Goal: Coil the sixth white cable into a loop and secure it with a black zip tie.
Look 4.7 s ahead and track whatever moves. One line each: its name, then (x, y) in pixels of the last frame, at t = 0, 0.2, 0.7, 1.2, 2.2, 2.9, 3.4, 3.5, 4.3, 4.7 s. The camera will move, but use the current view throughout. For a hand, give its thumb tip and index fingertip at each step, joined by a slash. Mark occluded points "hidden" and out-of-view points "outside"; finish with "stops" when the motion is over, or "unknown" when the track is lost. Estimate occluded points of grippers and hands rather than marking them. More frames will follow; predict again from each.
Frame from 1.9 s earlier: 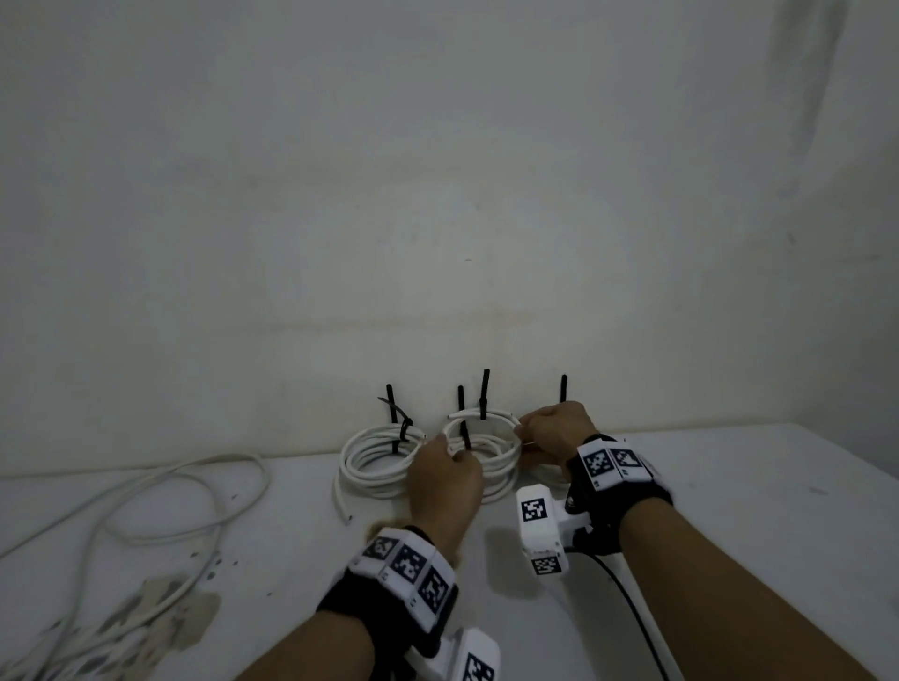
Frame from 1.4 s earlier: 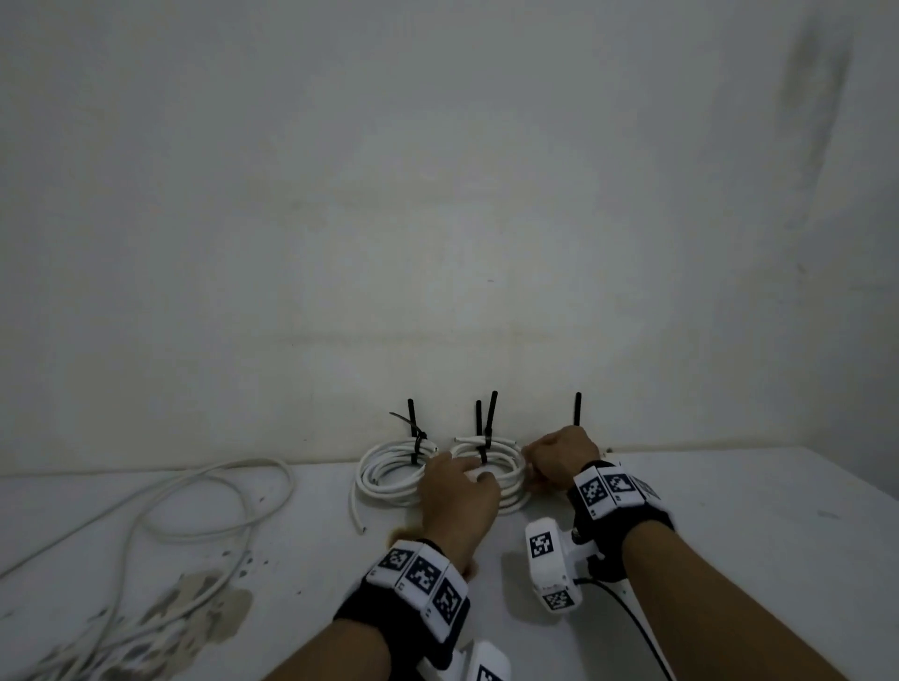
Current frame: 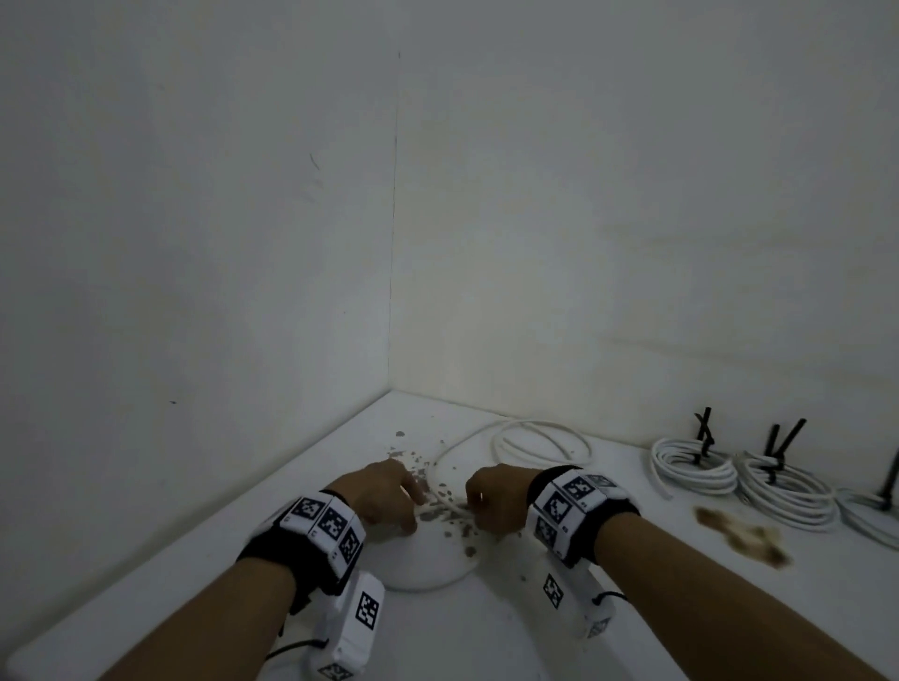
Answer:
white cable: (471, 484) (482, 436) (509, 356) (639, 343) (660, 369) (673, 464) (658, 423) (636, 424) (601, 392) (670, 446)
left hand: (412, 529)/(420, 502) (458, 479)/(427, 426) (496, 276)/(495, 292) (627, 217)/(671, 239) (591, 351)/(592, 358) (703, 415)/(692, 456) (635, 392)/(614, 431) (613, 389)/(596, 427) (582, 371)/(571, 413) (673, 408)/(654, 450)
right hand: (477, 511)/(483, 511) (484, 410)/(487, 425) (706, 330)/(722, 341) (625, 376)/(626, 349) (740, 387)/(759, 417) (745, 405)/(783, 442) (826, 412)/(822, 437) (802, 417)/(825, 467) (728, 434)/(730, 431) (704, 434)/(692, 442)

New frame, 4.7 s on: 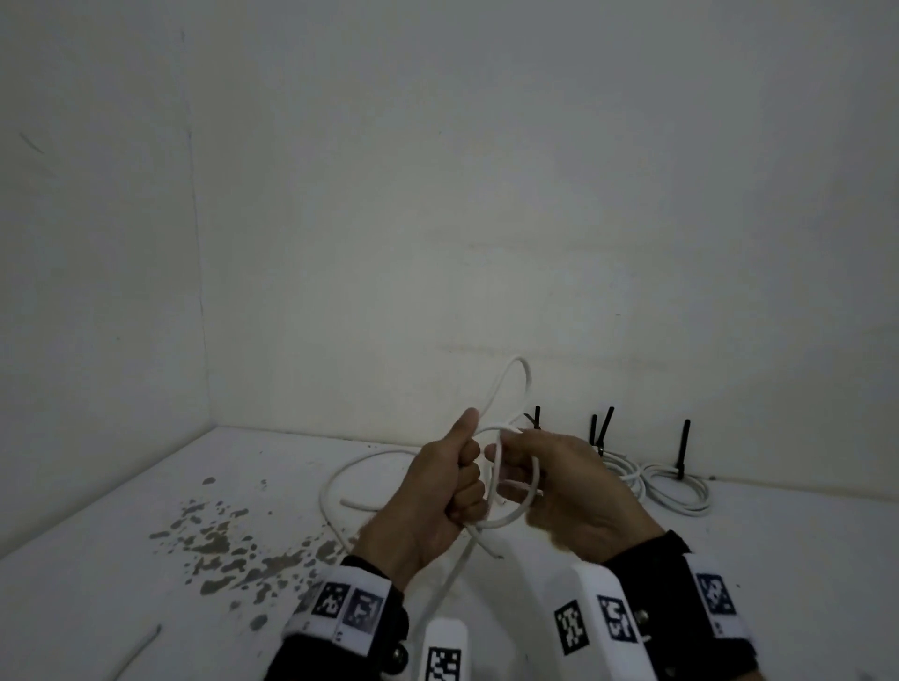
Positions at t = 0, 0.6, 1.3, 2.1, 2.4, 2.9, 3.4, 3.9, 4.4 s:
white cable: (506, 449) (472, 446) (402, 430) (453, 438) (476, 489) (431, 445) (433, 442) (415, 438) (416, 449)
left hand: (473, 414)/(449, 463) (441, 403)/(427, 453) (326, 415)/(321, 434) (428, 406)/(436, 437) (475, 433)/(473, 465) (394, 393)/(364, 433) (386, 390)/(360, 431) (359, 391)/(342, 431) (360, 396)/(344, 432)
right hand: (502, 438)/(491, 448) (510, 459)/(501, 479) (533, 414)/(558, 452) (406, 478)/(418, 502) (468, 431)/(498, 450) (542, 452)/(549, 492) (534, 451)/(539, 455) (501, 522)/(463, 484) (439, 523)/(443, 495)

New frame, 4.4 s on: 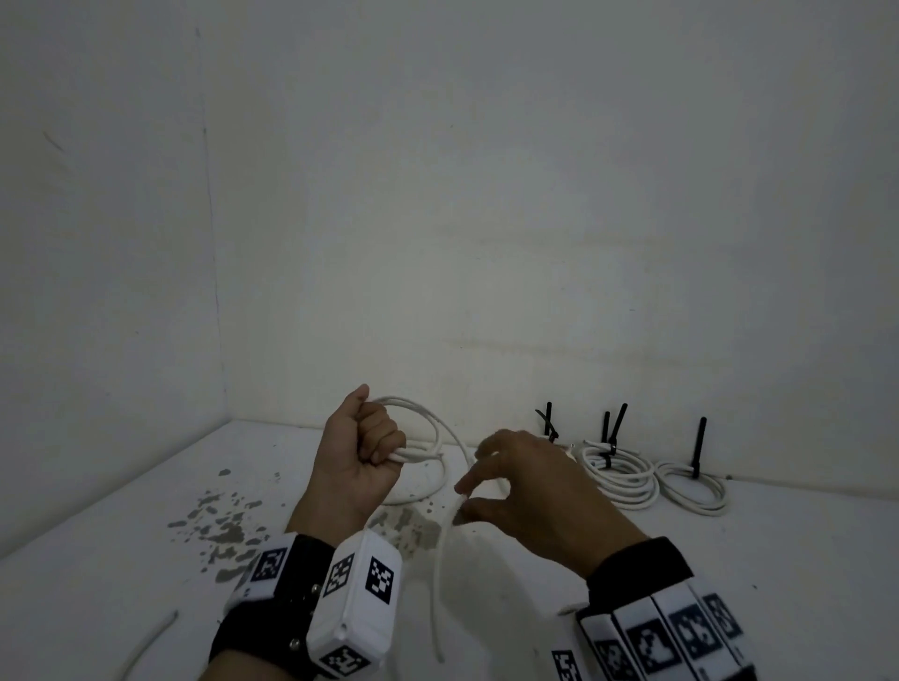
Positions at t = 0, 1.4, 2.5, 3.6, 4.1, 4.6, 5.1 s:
white cable: (426, 442) (442, 438) (415, 432) (445, 443) (424, 438) (422, 430) (453, 424)
left hand: (371, 390)/(355, 425) (403, 390)/(375, 427) (362, 389)/(347, 425) (401, 398)/(379, 435) (360, 398)/(355, 429) (385, 388)/(404, 410) (421, 363)/(451, 419)
right hand: (448, 516)/(453, 488) (499, 441)/(503, 428) (501, 470)/(484, 490) (554, 447)/(542, 459) (495, 489)/(478, 494) (431, 472)/(428, 464) (445, 449)/(450, 470)

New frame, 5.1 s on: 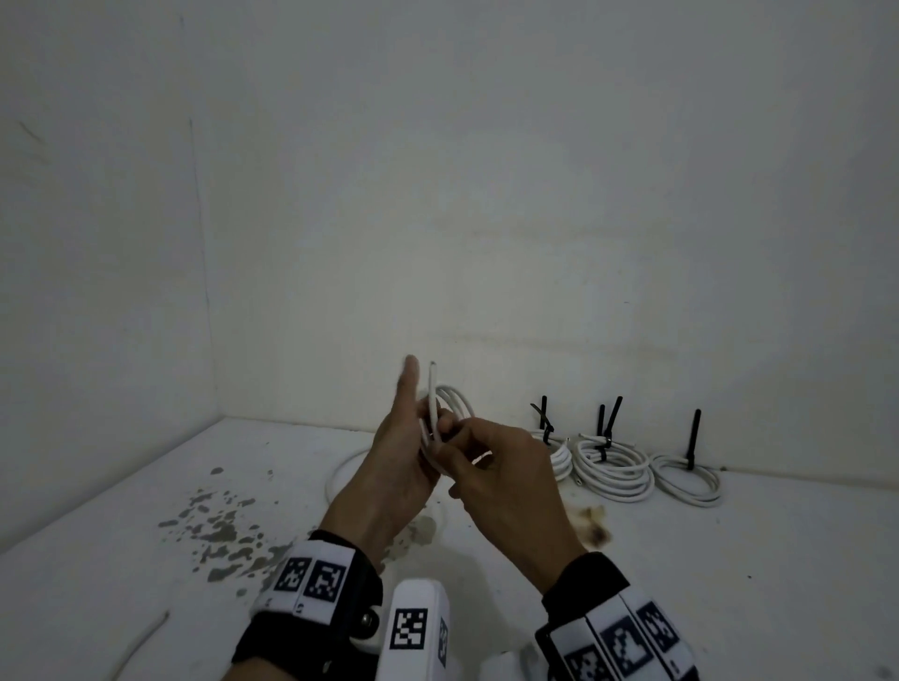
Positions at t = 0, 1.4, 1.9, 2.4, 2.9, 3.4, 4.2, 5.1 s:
white cable: (447, 418) (464, 478) (469, 489) (482, 492) (466, 485) (466, 480) (454, 463) (494, 452)
left hand: (414, 357)/(444, 413) (481, 403)/(456, 448) (471, 414)/(451, 454) (496, 415)/(503, 445) (475, 404)/(491, 443) (475, 403)/(491, 434) (468, 393)/(478, 427) (489, 403)/(474, 444)
right hand: (439, 444)/(444, 465) (489, 418)/(495, 417) (483, 419)/(473, 463) (490, 438)/(476, 459) (472, 470)/(494, 455) (506, 425)/(517, 435) (518, 415)/(524, 425) (520, 416)/(498, 416)

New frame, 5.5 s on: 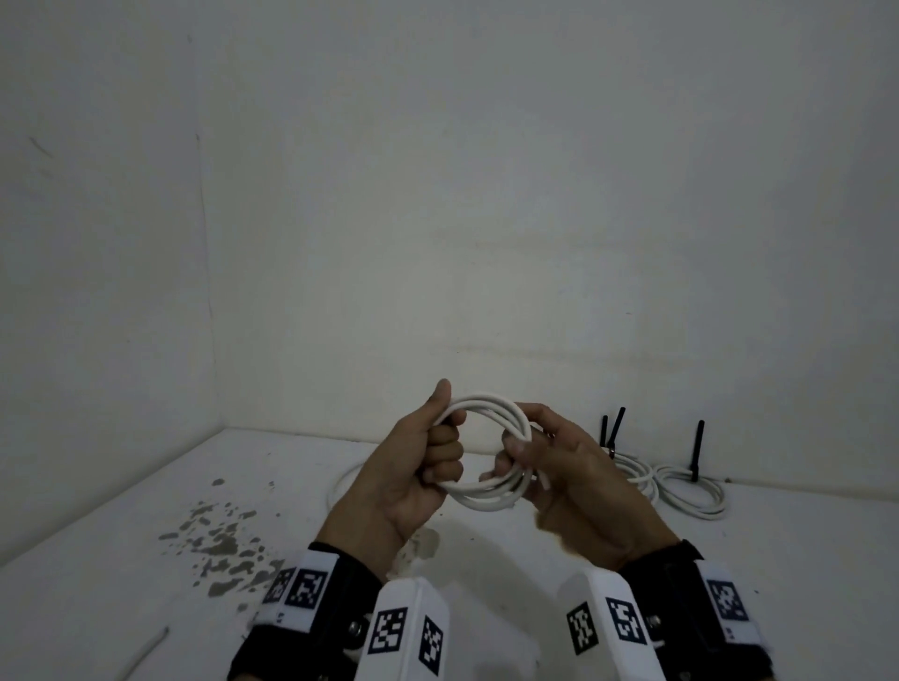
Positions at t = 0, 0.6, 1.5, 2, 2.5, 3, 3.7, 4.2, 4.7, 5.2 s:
white cable: (483, 451) (483, 465) (527, 530) (646, 577) (877, 665) (880, 672) (692, 568) (509, 519) (466, 500) (470, 514)
black zip tie: hidden hidden hidden hidden outside outside (732, 527) (517, 465) (467, 441) (512, 475)
left hand: (445, 381)/(455, 420) (461, 386)/(457, 431) (523, 438)/(525, 502) (644, 495)/(638, 543) (849, 569)/(857, 622) (854, 577)/(864, 629) (690, 500)/(695, 535) (505, 440)/(515, 479) (463, 433)/(466, 448) (494, 463)/(509, 465)
right hand: (502, 443)/(489, 414) (503, 456)/(497, 431) (538, 450)/(531, 498) (740, 538)/(765, 591) outside outside (725, 523)/(739, 527) (514, 491)/(507, 489) (465, 475)/(475, 474) (528, 449)/(520, 435)

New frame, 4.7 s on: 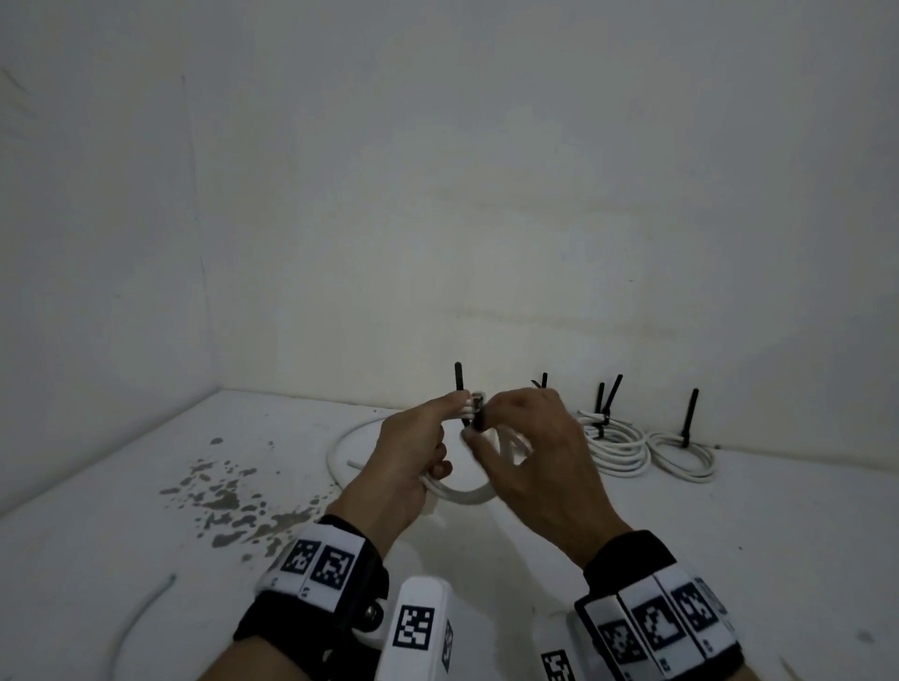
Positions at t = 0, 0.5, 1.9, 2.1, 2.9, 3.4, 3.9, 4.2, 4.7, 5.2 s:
white cable: (468, 458) (471, 472) (453, 460) (473, 471) (485, 459) (452, 456) (491, 449) (499, 450) (590, 465) (698, 466)
black zip tie: (471, 400) (514, 434) (487, 448) (501, 434) (515, 411) (470, 426) (533, 388) (513, 400) (597, 421) (705, 430)
left hand: (465, 393)/(467, 408) (496, 423)/(510, 425) (493, 413)/(497, 414) (500, 411)/(512, 417) (499, 397)/(509, 401) (469, 405)/(478, 401) (494, 394)/(503, 400) (471, 379)/(499, 396) (566, 421)/(581, 435) (659, 459)/(670, 461)
right hand: (468, 433)/(477, 432) (530, 410)/(522, 396) (504, 420)/(503, 433) (520, 396)/(522, 422) (543, 392)/(538, 398) (482, 437)/(475, 447) (579, 354)/(572, 366) (507, 414)/(529, 369) (621, 468)/(625, 452) (729, 483)/(726, 481)

